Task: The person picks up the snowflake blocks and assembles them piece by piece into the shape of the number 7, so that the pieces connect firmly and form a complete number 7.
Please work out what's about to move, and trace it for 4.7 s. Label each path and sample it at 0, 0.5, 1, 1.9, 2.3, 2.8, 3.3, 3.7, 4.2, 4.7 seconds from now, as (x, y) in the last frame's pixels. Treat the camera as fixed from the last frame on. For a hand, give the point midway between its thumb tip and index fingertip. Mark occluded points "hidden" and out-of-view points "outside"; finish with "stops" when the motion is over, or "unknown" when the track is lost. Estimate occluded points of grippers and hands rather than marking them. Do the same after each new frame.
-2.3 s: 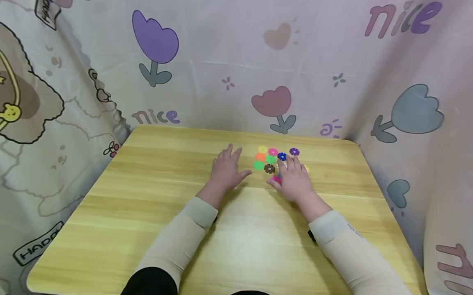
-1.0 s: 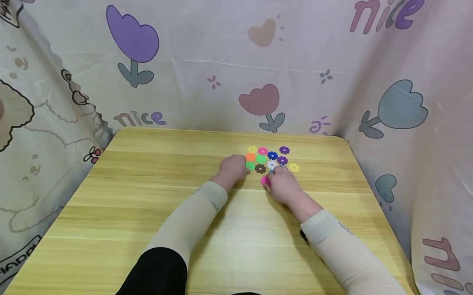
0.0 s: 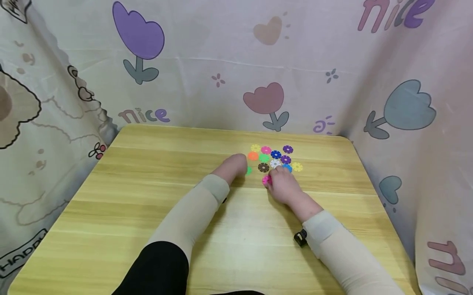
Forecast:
left hand: (236, 171) (240, 174) (237, 175) (239, 181) stops

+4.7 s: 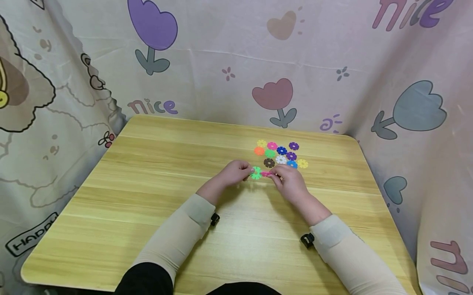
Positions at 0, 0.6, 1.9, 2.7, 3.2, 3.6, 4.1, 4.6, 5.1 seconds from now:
green snowflake block: (256, 173) (256, 173) (254, 174) (248, 174) (247, 174) (247, 175) hidden hidden hidden
pink snowflake block: (267, 175) (266, 173) (264, 177) (260, 178) (259, 177) (258, 179) (260, 184) stops
left hand: (246, 174) (246, 174) (256, 177) (255, 179) (253, 179) (254, 181) (255, 186) stops
right hand: (264, 176) (264, 175) (263, 180) (269, 180) (293, 168) (304, 160) stops

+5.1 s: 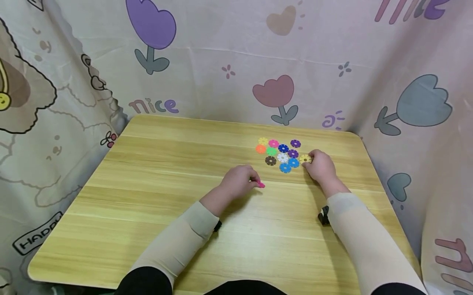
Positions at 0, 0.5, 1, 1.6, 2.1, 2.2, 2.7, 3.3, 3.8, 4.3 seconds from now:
pink snowflake block: (260, 184) (261, 184) (259, 179) (258, 176) (258, 173) stops
yellow snowflake block: (305, 159) (304, 161) (301, 158) (291, 161) (282, 165) (281, 165) (273, 167) (268, 171) stops
left hand: (255, 186) (255, 185) (253, 181) (253, 178) (251, 176) stops
right hand: (305, 159) (306, 158) (302, 157) (291, 160) (282, 163) (281, 163) (274, 167) (268, 170) stops

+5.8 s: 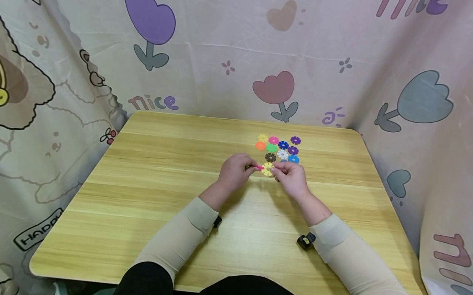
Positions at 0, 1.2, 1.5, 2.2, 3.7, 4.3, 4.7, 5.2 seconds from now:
right hand: (268, 168) (267, 168) (266, 168) (273, 167) (281, 162) stops

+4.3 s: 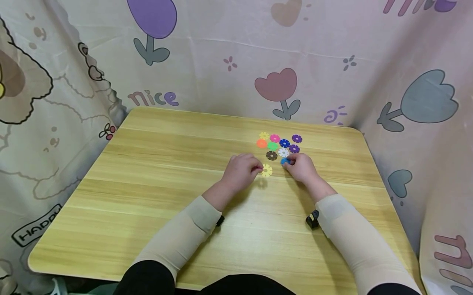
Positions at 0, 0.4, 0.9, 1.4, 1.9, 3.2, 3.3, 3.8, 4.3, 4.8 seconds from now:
light blue snowflake block: (285, 161) (285, 162) (286, 161) (286, 163) (285, 164) (280, 168) (280, 168) (278, 169) stops
right hand: (283, 161) (283, 161) (283, 161) (283, 162) (284, 162) (280, 168) (280, 169) (279, 170) stops

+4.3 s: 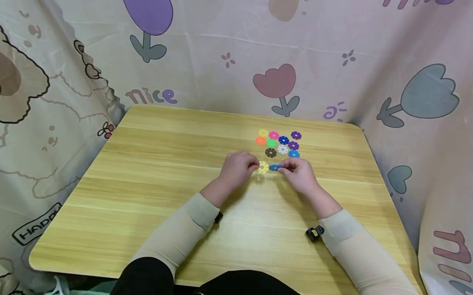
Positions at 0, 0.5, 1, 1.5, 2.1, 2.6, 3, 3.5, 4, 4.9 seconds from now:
left hand: (255, 167) (256, 167) (256, 167) (256, 166) (256, 163) (259, 161) (267, 167) (262, 165) stops
right hand: (276, 169) (274, 169) (273, 169) (273, 169) (273, 167) (274, 166) (271, 168) (292, 155) stops

